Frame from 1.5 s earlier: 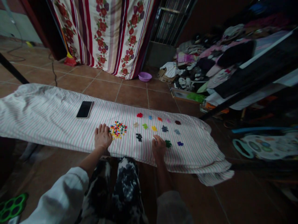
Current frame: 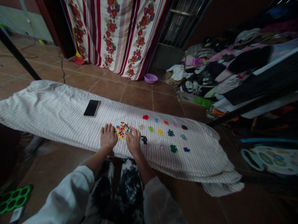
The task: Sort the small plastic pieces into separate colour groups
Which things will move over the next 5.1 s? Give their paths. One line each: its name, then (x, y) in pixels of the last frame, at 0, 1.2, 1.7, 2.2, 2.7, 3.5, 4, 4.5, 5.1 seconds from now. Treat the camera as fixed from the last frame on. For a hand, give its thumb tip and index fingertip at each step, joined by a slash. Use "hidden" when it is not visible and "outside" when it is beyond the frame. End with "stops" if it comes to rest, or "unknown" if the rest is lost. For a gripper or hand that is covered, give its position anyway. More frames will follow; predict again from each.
small white plastic piece: hidden hidden (123, 134) (143, 135) (161, 143) (161, 145) (161, 143) (160, 141) hidden
right hand: (127, 135)/(124, 134) (124, 133)/(123, 132) (124, 132)/(123, 131) (142, 137)/(141, 136) (162, 145)/(161, 144) (164, 148)/(162, 142) (164, 147)/(162, 141) (162, 144)/(159, 140) (132, 135)/(129, 132)

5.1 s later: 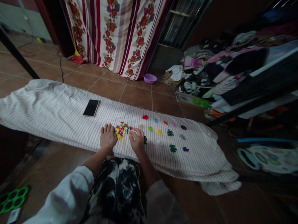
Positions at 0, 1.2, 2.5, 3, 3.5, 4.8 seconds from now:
small white plastic piece: hidden (126, 128) (161, 140) (160, 142) hidden hidden
left hand: (114, 134)/(114, 129) (114, 133)/(114, 129) (114, 134)/(114, 130) (114, 134)/(114, 129) (114, 134)/(114, 129) (115, 140)/(113, 133)
right hand: (132, 135)/(129, 132) (127, 128)/(125, 128) (162, 142)/(161, 140) (162, 145)/(160, 142) (155, 143)/(158, 139) (161, 144)/(159, 139)

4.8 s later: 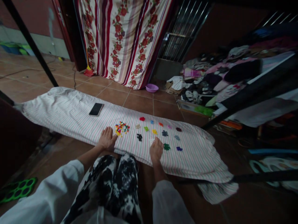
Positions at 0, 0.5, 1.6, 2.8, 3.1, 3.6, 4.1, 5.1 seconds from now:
left hand: (114, 137)/(113, 131) (121, 136)/(115, 127) (122, 134)/(117, 124) (132, 133)/(133, 127) (130, 131)/(131, 126) (119, 129)/(118, 123) (119, 129)/(117, 123) (114, 130)/(116, 127)

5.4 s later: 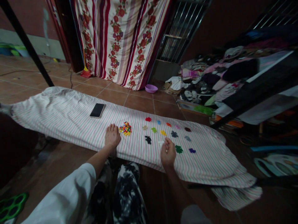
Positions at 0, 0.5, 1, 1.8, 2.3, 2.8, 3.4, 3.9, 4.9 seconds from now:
small yellow plastic pieces: hidden hidden hidden (129, 134) (128, 133) (131, 133) (132, 133) (144, 129) (165, 134)
right hand: (164, 144)/(164, 138) (133, 136)/(131, 135) (127, 135)/(129, 135) (129, 135)/(128, 134) (128, 135)/(128, 134) (132, 135)/(131, 134) (133, 133)/(131, 135) (144, 131)/(143, 130) (166, 136)/(164, 133)

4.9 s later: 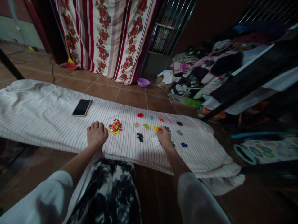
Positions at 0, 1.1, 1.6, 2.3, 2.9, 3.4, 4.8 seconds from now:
small yellow plastic piece: hidden hidden hidden hidden hidden (119, 131) (160, 127)
right hand: (159, 132)/(157, 129) (157, 130)/(155, 128) (162, 134)/(158, 133) (162, 134)/(157, 132) (123, 134)/(119, 133) (120, 133)/(119, 131) (160, 127)/(159, 126)

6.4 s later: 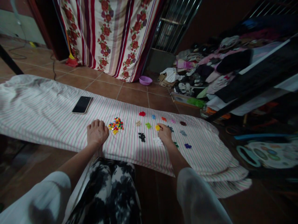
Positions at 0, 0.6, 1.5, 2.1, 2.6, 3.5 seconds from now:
small orange plastic piece: hidden hidden hidden (119, 126) (119, 127) (161, 121)
right hand: (161, 129)/(157, 125) (162, 129)/(158, 124) (152, 122)/(147, 118) (121, 128)/(118, 127) (120, 128)/(118, 128) (161, 124)/(159, 122)

